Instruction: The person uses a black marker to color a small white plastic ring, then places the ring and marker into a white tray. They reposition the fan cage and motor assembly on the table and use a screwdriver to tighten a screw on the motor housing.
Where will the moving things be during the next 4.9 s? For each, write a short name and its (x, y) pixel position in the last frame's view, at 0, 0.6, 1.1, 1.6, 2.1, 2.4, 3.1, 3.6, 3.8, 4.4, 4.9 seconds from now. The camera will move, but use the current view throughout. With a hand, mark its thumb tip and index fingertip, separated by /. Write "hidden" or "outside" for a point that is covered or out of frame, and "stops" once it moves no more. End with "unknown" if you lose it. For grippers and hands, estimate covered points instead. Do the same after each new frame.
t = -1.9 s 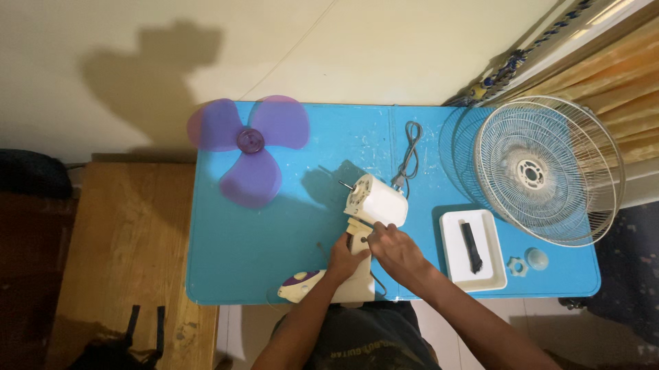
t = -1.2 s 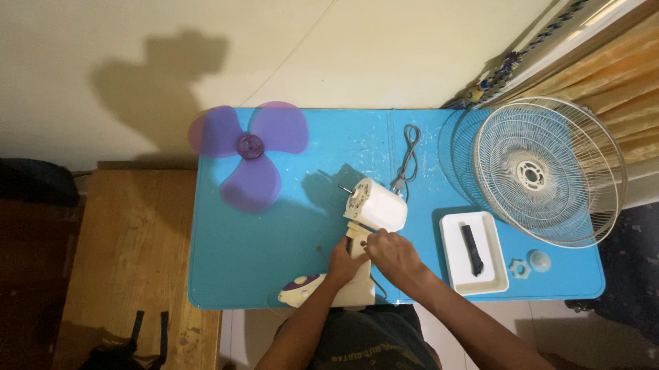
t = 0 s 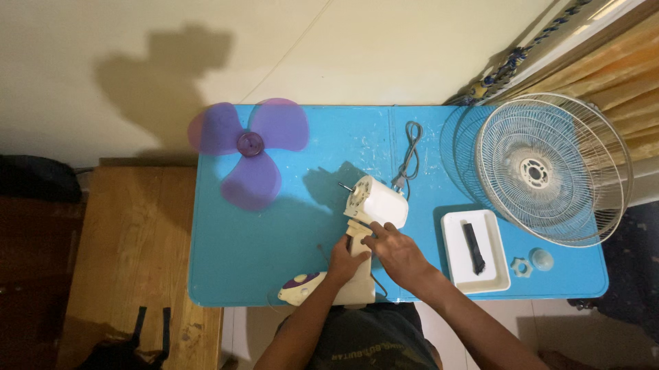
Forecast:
right hand: (386, 250)/(370, 239) (383, 253)/(377, 243) (368, 247)/(379, 245) (388, 252)/(371, 240) (387, 254)/(380, 247) (367, 258)/(366, 228) (390, 253)/(372, 239) (374, 251)/(379, 247) (387, 255)/(374, 243) (382, 251)/(381, 247) (366, 252)/(379, 230)

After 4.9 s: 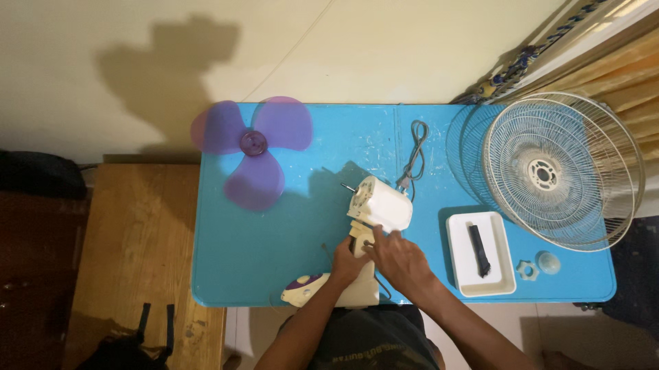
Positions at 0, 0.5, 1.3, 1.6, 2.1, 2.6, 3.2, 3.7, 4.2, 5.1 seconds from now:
right hand: (369, 253)/(383, 231) (392, 256)/(375, 244) (387, 256)/(371, 240) (366, 252)/(382, 237) (390, 258)/(371, 243) (379, 250)/(386, 247) (372, 246)/(390, 247) (373, 258)/(372, 234) (380, 252)/(382, 246) (388, 252)/(373, 241)

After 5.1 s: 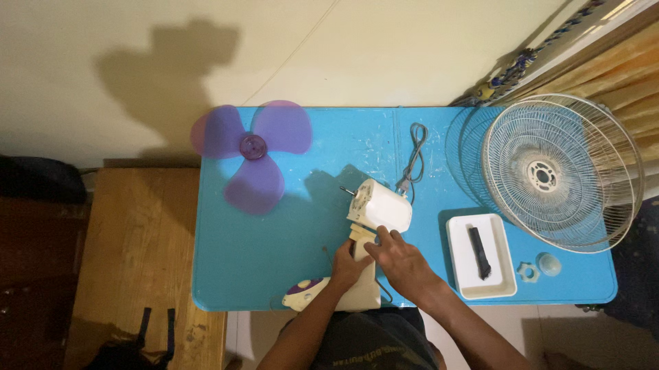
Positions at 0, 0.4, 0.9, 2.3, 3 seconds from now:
right hand: (387, 254)/(372, 244) (370, 251)/(386, 246) (388, 256)/(374, 241) (381, 264)/(371, 236) (374, 267)/(373, 232)

